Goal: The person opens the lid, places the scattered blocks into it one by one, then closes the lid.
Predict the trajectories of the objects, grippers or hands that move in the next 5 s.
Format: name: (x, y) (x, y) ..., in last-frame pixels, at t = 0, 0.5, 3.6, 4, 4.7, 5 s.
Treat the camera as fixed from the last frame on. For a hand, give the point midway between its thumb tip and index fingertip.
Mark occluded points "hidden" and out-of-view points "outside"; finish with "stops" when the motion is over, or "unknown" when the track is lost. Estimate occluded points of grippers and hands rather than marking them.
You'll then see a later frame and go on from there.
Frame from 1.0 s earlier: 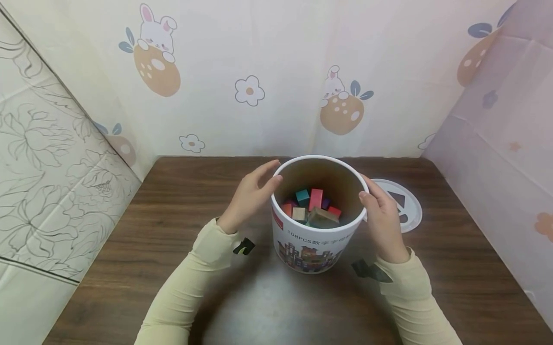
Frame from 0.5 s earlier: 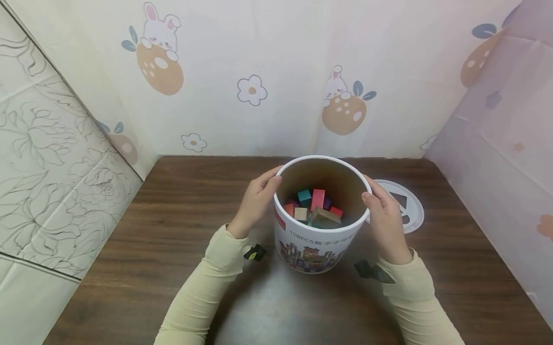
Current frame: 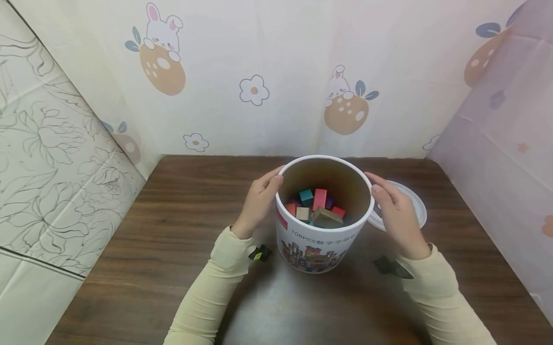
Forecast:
white round lid with shape cutouts: (401, 201) (401, 201) (388, 189) (384, 178) (355, 159) (338, 165)
right hand: (380, 179) (416, 165) (426, 181) (420, 164) (384, 160) (356, 185)

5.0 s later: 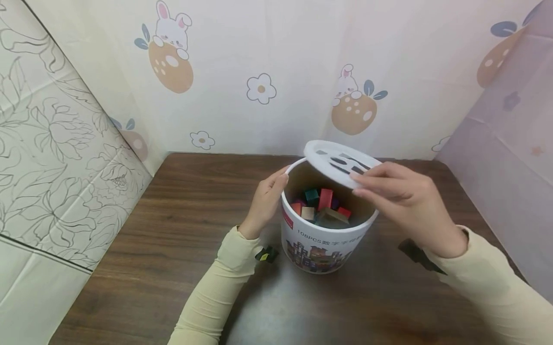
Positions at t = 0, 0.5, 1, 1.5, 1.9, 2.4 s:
white round lid with shape cutouts: (347, 166) (342, 177) (338, 186) (332, 190) stops
right hand: (364, 187) (342, 213) (338, 226) (333, 232) (346, 221) (374, 184)

